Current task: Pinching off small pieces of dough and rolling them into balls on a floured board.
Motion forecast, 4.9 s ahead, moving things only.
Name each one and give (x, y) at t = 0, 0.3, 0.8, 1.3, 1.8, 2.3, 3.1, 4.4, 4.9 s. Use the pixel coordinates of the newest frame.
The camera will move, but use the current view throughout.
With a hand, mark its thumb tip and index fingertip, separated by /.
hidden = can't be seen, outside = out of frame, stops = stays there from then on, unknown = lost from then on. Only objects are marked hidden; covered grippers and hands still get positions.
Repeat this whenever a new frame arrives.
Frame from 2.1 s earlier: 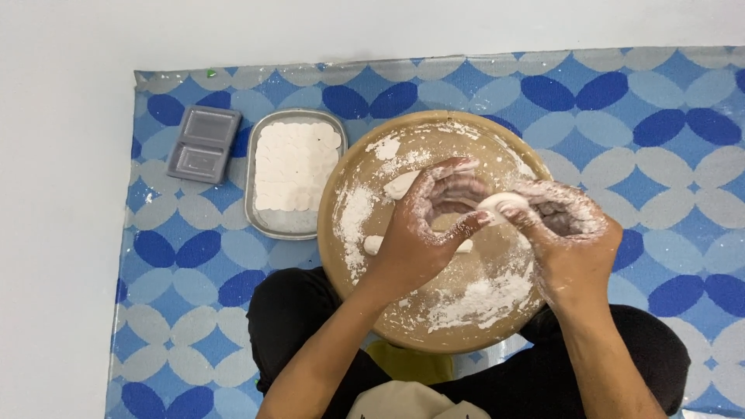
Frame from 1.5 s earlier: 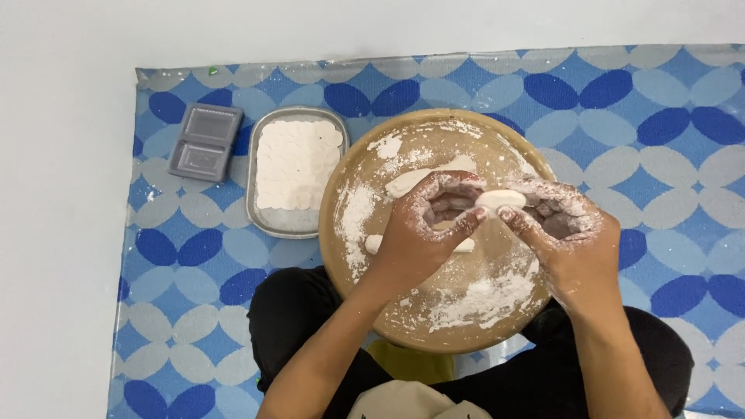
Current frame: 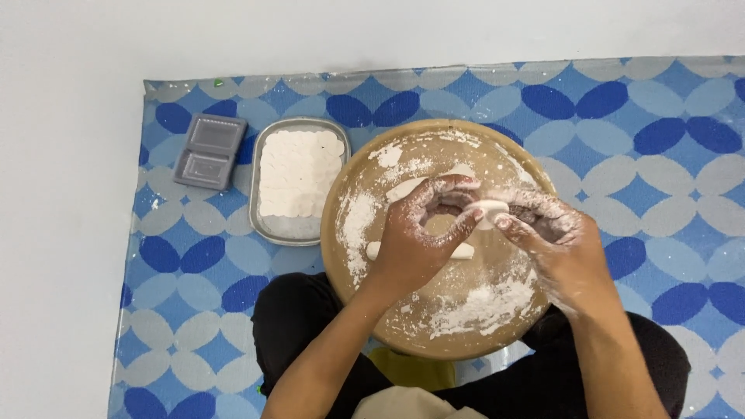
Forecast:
left hand: (476, 222)/(470, 189) (484, 232)/(478, 187) (480, 230)/(463, 196) (480, 227)/(462, 166) (484, 219)/(463, 168) (481, 211)/(451, 153) (476, 223)/(456, 181) (476, 218)/(471, 182) (479, 229)/(460, 171)
right hand: (504, 228)/(507, 209) (513, 219)/(527, 197) (514, 218)/(527, 197) (502, 224)/(522, 193) (501, 211)/(520, 177) (505, 209)/(518, 179) (503, 224)/(525, 191) (500, 224)/(519, 195) (500, 222)/(526, 201)

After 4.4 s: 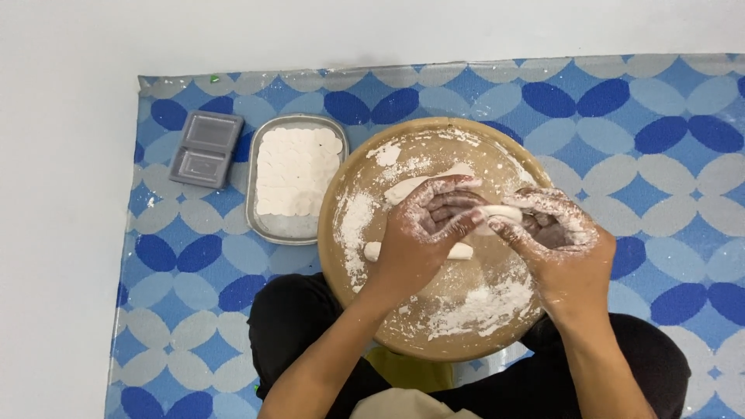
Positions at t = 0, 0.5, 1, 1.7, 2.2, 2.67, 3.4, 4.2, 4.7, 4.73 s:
left hand: (476, 224)/(470, 186) (479, 234)/(460, 175) (488, 235)/(481, 192) (488, 243)/(488, 196) (475, 236)/(464, 180) (478, 227)/(468, 184) (480, 229)/(468, 183) (470, 221)/(463, 184) (475, 219)/(474, 196) (475, 219)/(473, 196)
right hand: (500, 229)/(519, 200) (500, 227)/(526, 206) (512, 220)/(534, 194) (517, 218)/(529, 197) (498, 235)/(503, 210) (509, 230)/(519, 209) (506, 236)/(512, 212) (499, 245)/(504, 209) (506, 231)/(517, 210) (506, 230)/(516, 211)

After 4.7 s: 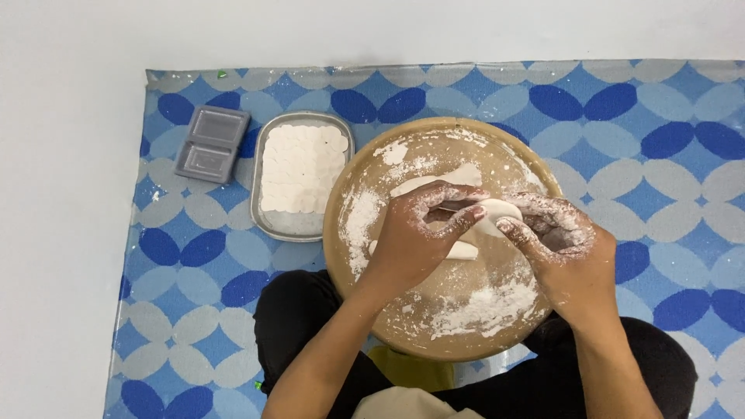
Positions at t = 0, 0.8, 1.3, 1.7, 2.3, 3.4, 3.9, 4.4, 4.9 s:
left hand: (479, 219)/(478, 197) (487, 240)/(481, 205) (482, 222)/(472, 203) (481, 218)/(474, 203) (480, 219)/(475, 187) (485, 238)/(485, 192) (485, 237)/(489, 193) (486, 232)/(479, 203) (481, 222)/(479, 201)

